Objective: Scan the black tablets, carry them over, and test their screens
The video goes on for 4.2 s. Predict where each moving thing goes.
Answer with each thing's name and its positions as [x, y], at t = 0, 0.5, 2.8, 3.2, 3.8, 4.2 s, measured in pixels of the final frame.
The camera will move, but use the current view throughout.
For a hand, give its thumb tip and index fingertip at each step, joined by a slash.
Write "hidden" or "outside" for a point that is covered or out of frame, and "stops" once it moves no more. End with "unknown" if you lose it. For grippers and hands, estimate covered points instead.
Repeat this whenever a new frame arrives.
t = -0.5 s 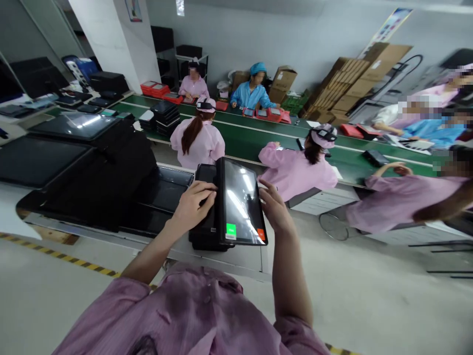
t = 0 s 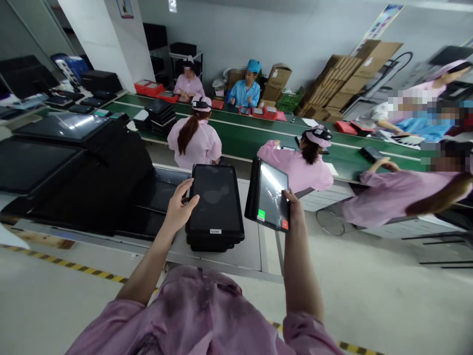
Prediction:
black tablet: [270, 195] [251, 203] [246, 199] stops
left hand: [198, 194]/[195, 182] [198, 195]/[194, 185] [189, 188]/[196, 183] [188, 191]/[194, 185] [185, 207]/[194, 200] [187, 213]/[192, 202]
right hand: [280, 190]/[276, 187] [259, 197]/[260, 189] [238, 194]/[237, 177] [238, 198]/[239, 179] [238, 223]/[226, 208] [235, 239]/[219, 233]

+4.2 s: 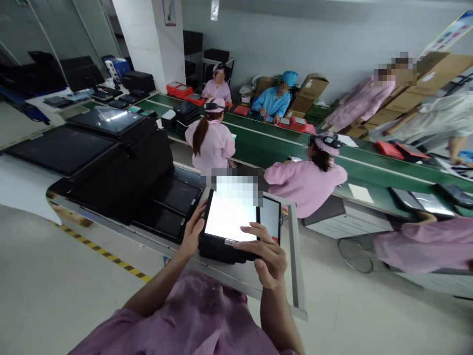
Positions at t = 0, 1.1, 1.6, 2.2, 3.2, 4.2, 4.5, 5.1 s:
left hand: [203, 218]/[209, 206] [206, 211]/[208, 200] [215, 191]/[218, 181] [211, 190]/[215, 187] [211, 190]/[215, 186] [212, 189]/[216, 184] [217, 200]/[217, 184] [212, 192]/[215, 186]
right hand: [252, 258]/[235, 247] [248, 242]/[243, 225] [249, 240]/[245, 225] [250, 239]/[247, 224] [256, 201]/[247, 192] [245, 213]/[235, 204] [257, 209]/[243, 202] [258, 203]/[247, 201]

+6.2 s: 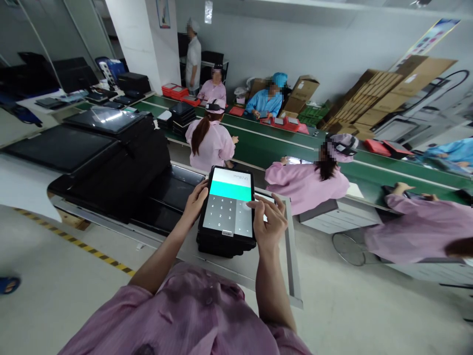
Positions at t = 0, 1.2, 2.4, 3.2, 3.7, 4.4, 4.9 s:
right hand: [260, 203]/[247, 207] [254, 195]/[240, 194] [256, 185]/[243, 184] [261, 185]/[251, 185] [252, 184]/[244, 183] [255, 185]/[248, 181] [252, 187]/[243, 190]

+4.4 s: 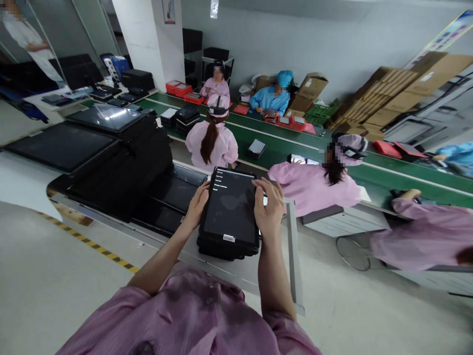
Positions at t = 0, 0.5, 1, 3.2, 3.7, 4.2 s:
black tablet: [232, 206] [231, 206] [244, 210] hidden [266, 215] [267, 211]
stack of black tablets: [225, 252] [225, 252] [225, 252] [230, 214] stops
left hand: [207, 189]/[213, 184] [206, 189]/[212, 184] [221, 193]/[222, 201] [217, 194]/[212, 182] stops
right hand: [259, 188]/[252, 183] [256, 190]/[246, 192] [265, 201]/[258, 197] unknown

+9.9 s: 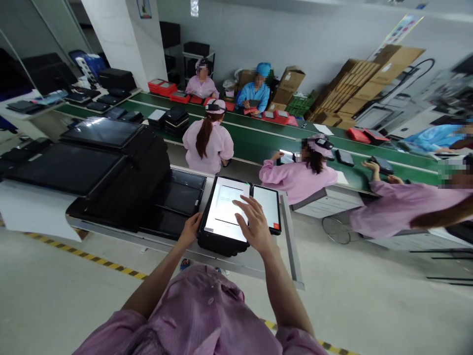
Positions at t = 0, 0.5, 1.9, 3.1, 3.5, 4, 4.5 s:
left hand: [206, 214]/[206, 218] [206, 214]/[206, 218] [209, 193]/[211, 198] [211, 200]/[213, 192] [211, 202]/[213, 192] [215, 202]/[213, 192] [209, 198]/[213, 193]
right hand: [235, 215]/[231, 202] [216, 219]/[210, 205] [252, 209]/[254, 195] [251, 218]/[242, 213] [244, 216]/[236, 211] [239, 214]/[233, 204] [244, 209]/[239, 204]

